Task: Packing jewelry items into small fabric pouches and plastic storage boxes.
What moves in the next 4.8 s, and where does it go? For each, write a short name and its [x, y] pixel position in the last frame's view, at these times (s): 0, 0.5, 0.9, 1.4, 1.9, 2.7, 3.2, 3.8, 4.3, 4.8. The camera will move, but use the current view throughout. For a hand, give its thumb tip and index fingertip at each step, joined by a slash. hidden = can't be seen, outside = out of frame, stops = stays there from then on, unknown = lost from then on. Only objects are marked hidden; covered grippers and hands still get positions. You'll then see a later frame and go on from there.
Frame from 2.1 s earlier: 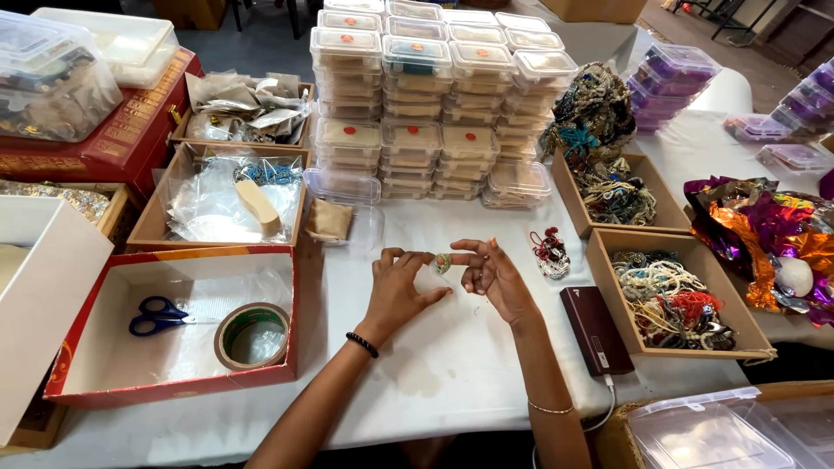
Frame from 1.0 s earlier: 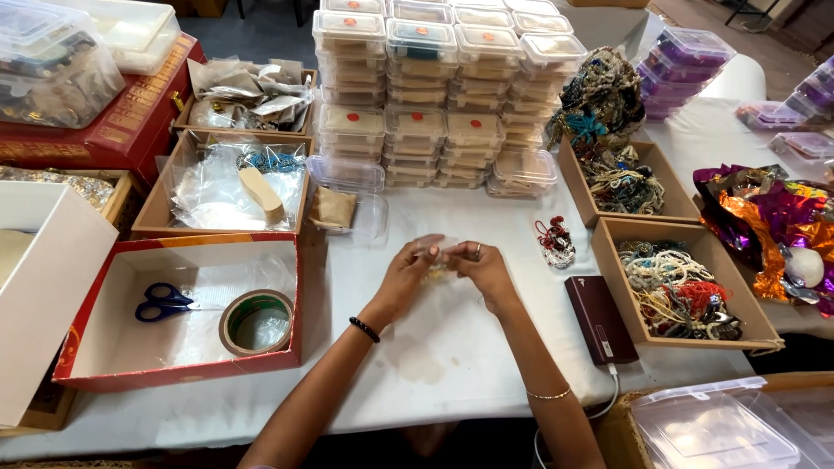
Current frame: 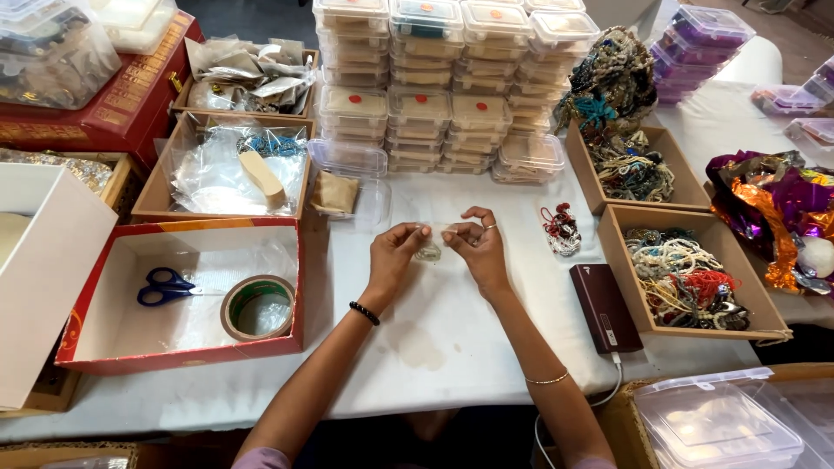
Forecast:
small clear bag of jewelry: [429, 245] [436, 240] [432, 240] [433, 244] [442, 236] [452, 232] [447, 237] [452, 238] [473, 225] [452, 250]
beige fabric drawstring pouch: hidden hidden hidden hidden outside outside outside [228, 263] [383, 258] [379, 258]
left hand: [426, 231]/[427, 228] [432, 245]/[430, 224] [429, 245]/[425, 227] [428, 241]/[426, 233] [60, 151]/[20, 118] outside outside outside [435, 278]/[421, 261] [426, 261]/[408, 259]
right hand: [447, 234]/[455, 220] [448, 242]/[451, 224] [446, 239]/[449, 232] [444, 243]/[445, 235] [448, 234]/[452, 222] [455, 236]/[458, 217] [455, 233]/[456, 222] [465, 230]/[464, 223] [490, 224]/[488, 221] [464, 240]/[464, 241]

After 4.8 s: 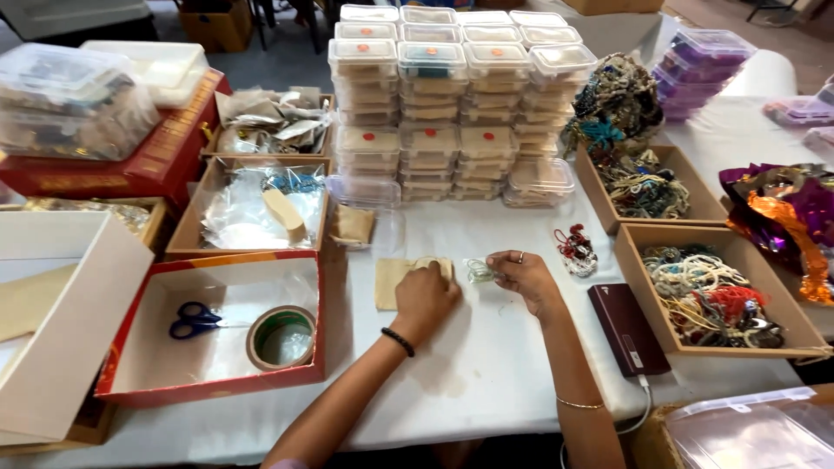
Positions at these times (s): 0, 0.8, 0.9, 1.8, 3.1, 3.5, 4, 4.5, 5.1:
beige fabric drawstring pouch: [409, 281] [415, 287] [418, 289] [442, 280] [476, 277] [466, 252] [450, 263] stops
left hand: [454, 282]/[437, 281] [462, 281]/[454, 285] [466, 284]/[459, 285] [474, 311]/[473, 300] [438, 256]/[448, 267] [432, 253]/[440, 250] [438, 285]/[441, 280] [445, 288]/[445, 282] [449, 287]/[445, 281]
right hand: [490, 260]/[490, 261] [467, 271]/[469, 271] [468, 271]/[469, 269] [477, 272]/[477, 261] [487, 251]/[486, 259] [506, 238]/[490, 239] [493, 273]/[489, 278] [463, 279]/[459, 268] [457, 292]/[456, 274]

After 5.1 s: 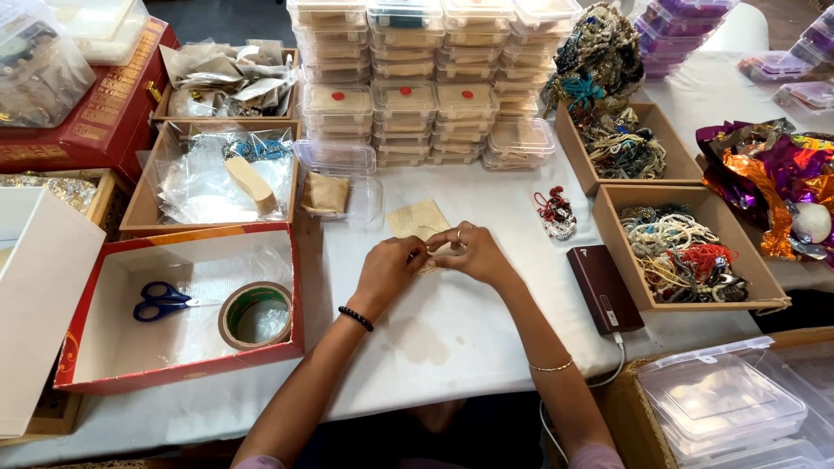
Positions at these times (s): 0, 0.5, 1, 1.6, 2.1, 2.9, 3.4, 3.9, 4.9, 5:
beige fabric drawstring pouch: [420, 229] [423, 229] [434, 227] [419, 230] [416, 226] [413, 227] [413, 224] [431, 239] [395, 207] [408, 217]
small clear hinged plastic box with a pouch inside: [339, 189] [339, 189] [339, 189] [339, 189] [339, 189] [339, 189] [339, 189] [339, 189] [390, 203] [397, 211]
left hand: [425, 256]/[421, 249] [422, 254]/[419, 246] [432, 236]/[437, 230] [418, 252]/[416, 250] [419, 275]/[413, 271] [398, 240]/[387, 243] [415, 256]/[414, 245] [421, 253]/[425, 235] [384, 212]/[368, 193] [398, 220]/[388, 204]
right hand: [434, 259]/[432, 241] [432, 265]/[430, 254] [435, 263]/[433, 261] [440, 260]/[438, 256] [436, 253]/[435, 243] [428, 236]/[438, 218] [437, 249]/[433, 232] [439, 226]/[450, 218] [415, 252]/[417, 237] [437, 248]/[435, 235]

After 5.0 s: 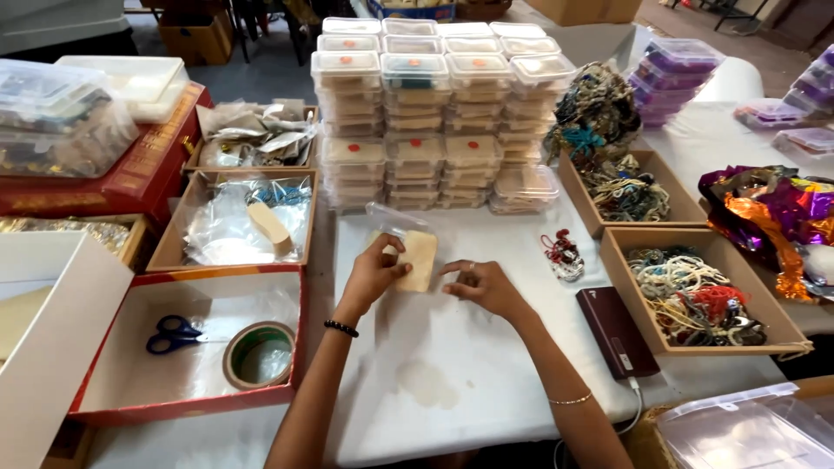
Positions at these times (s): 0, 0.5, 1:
left hand: [406, 263]/[397, 248] [400, 260]/[405, 247] [408, 263]/[417, 248]

